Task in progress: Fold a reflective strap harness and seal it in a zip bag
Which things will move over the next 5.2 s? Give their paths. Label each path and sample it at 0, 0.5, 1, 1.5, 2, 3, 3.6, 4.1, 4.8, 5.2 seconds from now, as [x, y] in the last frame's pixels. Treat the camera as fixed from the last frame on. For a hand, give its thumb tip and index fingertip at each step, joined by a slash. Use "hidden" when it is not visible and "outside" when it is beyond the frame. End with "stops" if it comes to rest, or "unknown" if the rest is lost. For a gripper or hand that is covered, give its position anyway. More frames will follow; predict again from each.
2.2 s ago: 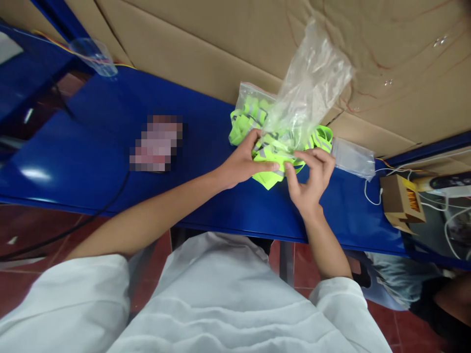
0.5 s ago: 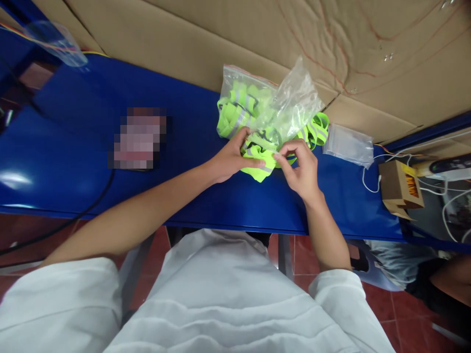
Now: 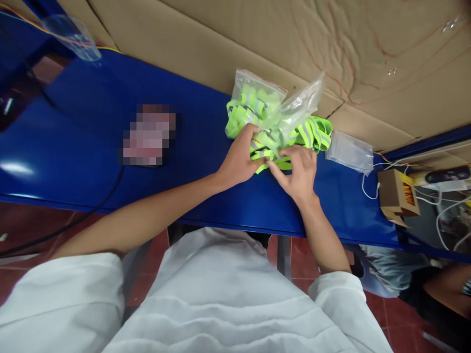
neon reflective strap harness: [266, 149] [266, 149] [262, 149] [272, 144] [285, 140] [282, 143] [288, 162] [276, 180] [260, 172] [256, 175]
clear plastic zip bag: [293, 113] [298, 124] [295, 108] [303, 113] [284, 107] [273, 123] [288, 162] [267, 174] [261, 168] [257, 170]
left hand: [268, 159]/[260, 138] [263, 158]/[268, 138] [269, 151]/[260, 129] [267, 141]/[276, 127] [277, 154]/[273, 132] [271, 155]/[271, 154] [279, 188]/[299, 148] [282, 194]/[302, 159] [266, 149]/[264, 135] [261, 146]/[262, 144]
right hand: [270, 162]/[277, 159] [275, 160]/[272, 158] [266, 161]/[269, 145] [267, 160]/[284, 143] [272, 163]/[291, 136] [275, 158]/[291, 151] [294, 151]/[291, 144] [275, 174]/[272, 162] [291, 154]/[286, 154] [284, 157]/[284, 156]

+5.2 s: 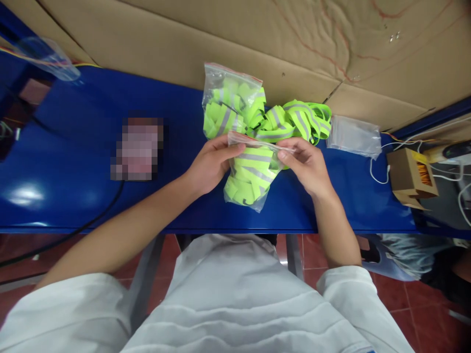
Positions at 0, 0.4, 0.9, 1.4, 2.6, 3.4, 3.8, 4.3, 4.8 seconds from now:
neon reflective strap harness: [251, 176] [248, 181] [247, 183] [246, 183] [248, 194] [251, 191] [253, 192] [255, 202] [255, 210]
clear plastic zip bag: [252, 172] [250, 175] [248, 176] [247, 176] [249, 189] [253, 186] [253, 187] [255, 199] [254, 206]
left hand: [251, 146]/[254, 142] [256, 148]/[256, 149] [256, 149]/[254, 148] [253, 145]/[254, 150] [263, 160]/[265, 164] [260, 155]/[261, 157] [262, 161]/[261, 161] [268, 171]/[260, 179] [272, 181]/[256, 190]
right hand: [277, 154]/[280, 153] [279, 156]/[284, 159] [280, 156]/[282, 158] [281, 156]/[288, 162] [263, 164]/[271, 167] [265, 162]/[272, 164] [264, 164]/[270, 165] [262, 170]/[268, 170] [259, 174]/[263, 173]

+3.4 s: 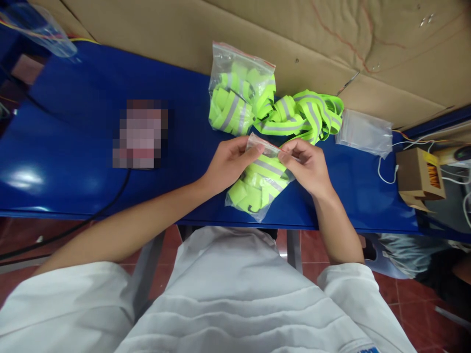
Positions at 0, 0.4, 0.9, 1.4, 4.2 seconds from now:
neon reflective strap harness: [258, 185] [258, 186] [259, 197] [258, 205] [239, 83]
clear plastic zip bag: [260, 179] [259, 182] [259, 193] [258, 201] [245, 74]
left hand: [270, 148]/[269, 150] [272, 154]/[269, 154] [277, 165]/[266, 173] [281, 176]/[262, 184] [234, 88]/[206, 54]
right hand: [275, 155]/[281, 158] [274, 158]/[279, 159] [270, 164]/[275, 164] [268, 168]/[270, 167] [267, 143]/[270, 109]

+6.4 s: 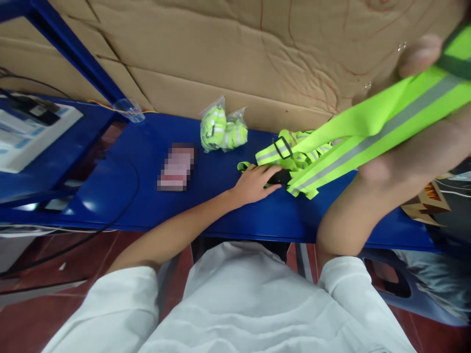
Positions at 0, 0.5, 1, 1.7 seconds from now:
neon reflective strap harness: [309, 157] [280, 153] [288, 145] [294, 169]
left hand: [280, 184]/[281, 167] [239, 143]/[240, 134] [281, 129]/[292, 105] [284, 139]/[279, 131]

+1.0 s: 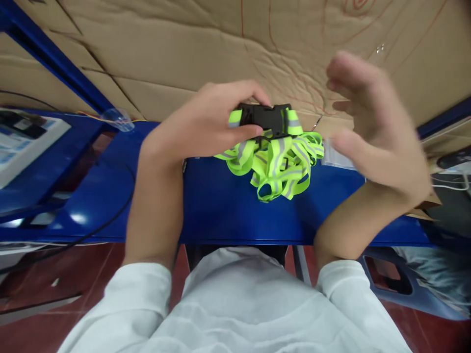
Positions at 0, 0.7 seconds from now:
neon reflective strap harness: [271, 149] [282, 172]
left hand: [262, 134]/[271, 110] [270, 143]/[265, 135]
right hand: [321, 137]/[321, 129] [271, 133]/[282, 138]

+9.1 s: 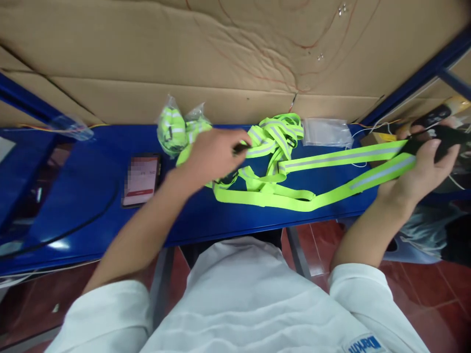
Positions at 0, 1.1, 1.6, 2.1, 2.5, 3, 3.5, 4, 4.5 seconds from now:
neon reflective strap harness: [269, 184] [258, 193] [259, 192] [260, 188] [251, 178] [245, 179] [244, 181] [242, 183] [248, 160]
right hand: [422, 143]/[433, 134] [420, 161]/[434, 150] unknown

